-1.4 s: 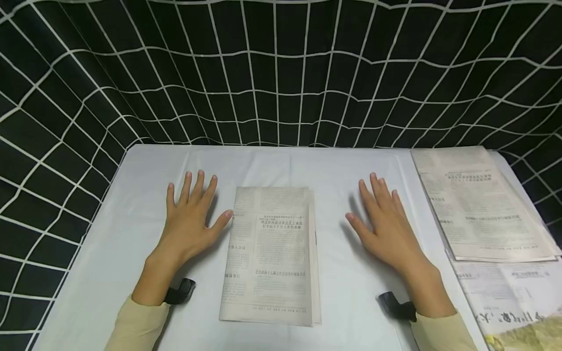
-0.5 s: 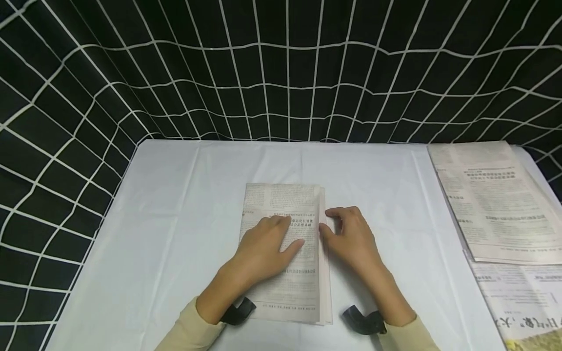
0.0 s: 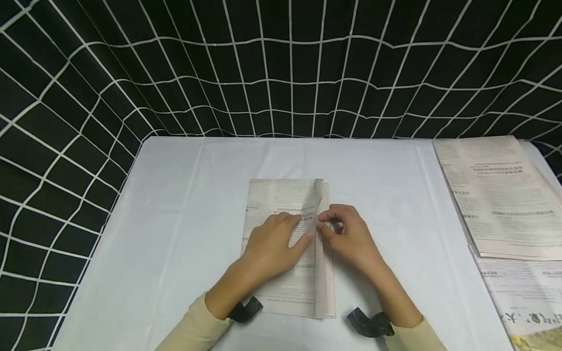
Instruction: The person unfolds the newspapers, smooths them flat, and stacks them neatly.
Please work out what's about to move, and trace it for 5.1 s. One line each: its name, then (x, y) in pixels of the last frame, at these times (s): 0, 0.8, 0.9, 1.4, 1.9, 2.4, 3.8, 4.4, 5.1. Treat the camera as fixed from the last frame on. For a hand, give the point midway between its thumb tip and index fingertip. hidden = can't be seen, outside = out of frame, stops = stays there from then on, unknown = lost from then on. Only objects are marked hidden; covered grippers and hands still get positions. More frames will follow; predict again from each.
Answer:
newspaper with red banner: (286, 247) (288, 249) (288, 249) (287, 250) (285, 251) (287, 251) (315, 291) (313, 294) (307, 294)
left hand: (317, 221) (322, 219) (323, 219) (323, 218) (325, 221) (317, 232) (245, 264) (249, 275) (239, 260)
right hand: (329, 219) (330, 216) (329, 217) (328, 216) (327, 213) (325, 217) (415, 276) (417, 279) (409, 276)

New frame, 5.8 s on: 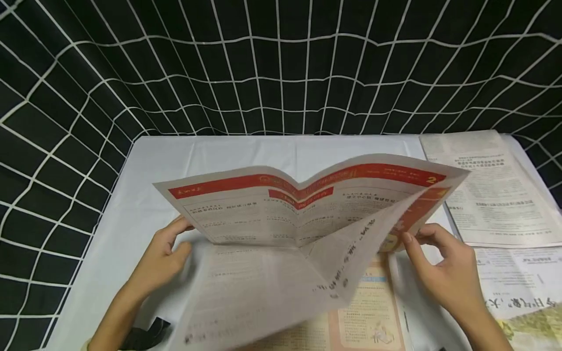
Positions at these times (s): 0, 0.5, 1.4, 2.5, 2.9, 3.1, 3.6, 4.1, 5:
newspaper with red banner: (303, 255) (307, 244) (311, 234) (311, 234) (310, 232) (314, 234) (320, 235) (321, 235) (303, 237)
left hand: (220, 224) (240, 224) (251, 207) (254, 217) (255, 213) (260, 213) (279, 216) (280, 218) (246, 223)
right hand: (407, 230) (399, 201) (391, 193) (378, 192) (322, 210) (298, 216) (273, 219) (285, 218) (354, 224)

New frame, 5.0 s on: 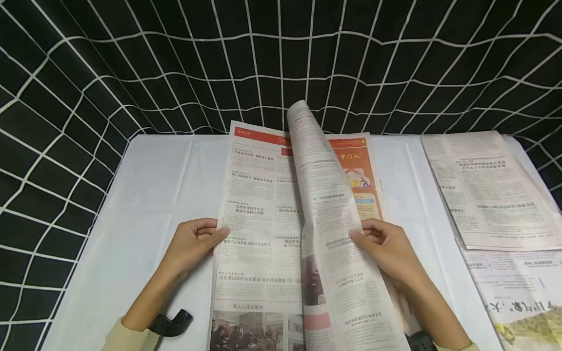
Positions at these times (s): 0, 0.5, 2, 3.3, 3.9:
newspaper with red banner: (303, 239) (310, 242) (279, 238) (268, 238) (270, 239)
left hand: (245, 224) (224, 224) (138, 228) (134, 224) (134, 225)
right hand: (355, 226) (416, 219) (473, 240) (448, 248) (453, 250)

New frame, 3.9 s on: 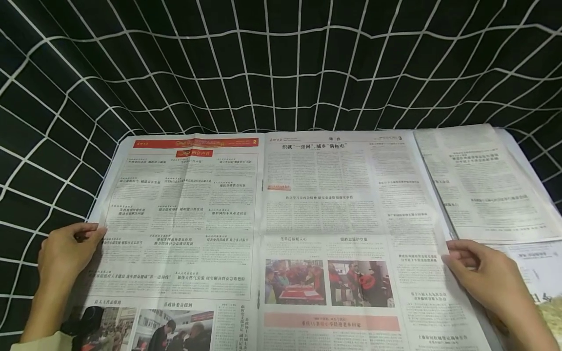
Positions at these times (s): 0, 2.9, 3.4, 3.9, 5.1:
white newspaper with yellow-green pictures: (540, 281) hidden hidden (433, 291) (310, 295)
left hand: (126, 224) (179, 229) (191, 228) (205, 237) (321, 266)

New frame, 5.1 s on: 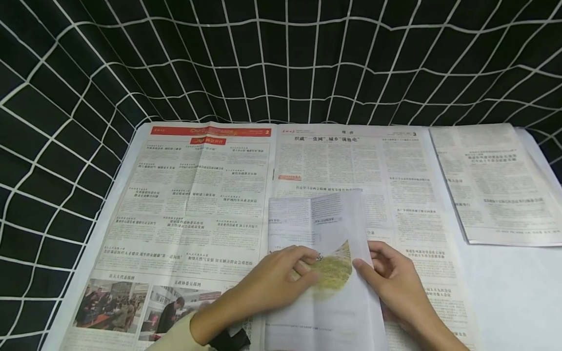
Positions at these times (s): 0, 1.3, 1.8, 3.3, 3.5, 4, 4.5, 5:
white newspaper with yellow-green pictures: (323, 273) (311, 270) (305, 279) (341, 288) (341, 288) (341, 289) (337, 292) (337, 272)
left hand: (329, 257) (291, 248) (246, 249) (252, 260) (253, 260) (264, 268) (259, 257) (250, 226)
right hand: (361, 245) (355, 254) (396, 272) (447, 287) (447, 287) (446, 284) (438, 273) (431, 267)

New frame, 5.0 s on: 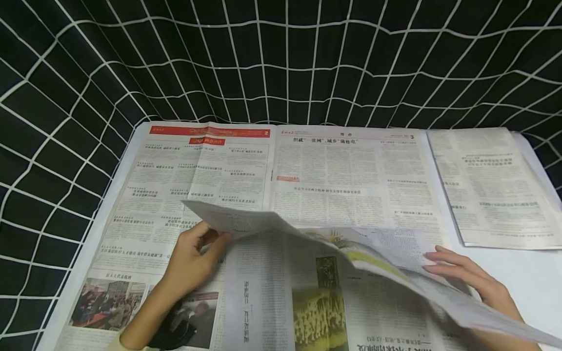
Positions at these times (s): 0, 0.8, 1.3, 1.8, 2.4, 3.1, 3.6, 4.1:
white newspaper with yellow-green pictures: (334, 273) (332, 254) (334, 233) (343, 227) (349, 229) (349, 227) (349, 227) (308, 228)
left hand: (248, 226) (253, 214) (258, 197) (268, 190) (270, 195) (275, 202) (294, 208) (334, 228)
right hand: (427, 269) (435, 226) (435, 211) (430, 193) (428, 197) (428, 211) (428, 209) (378, 213)

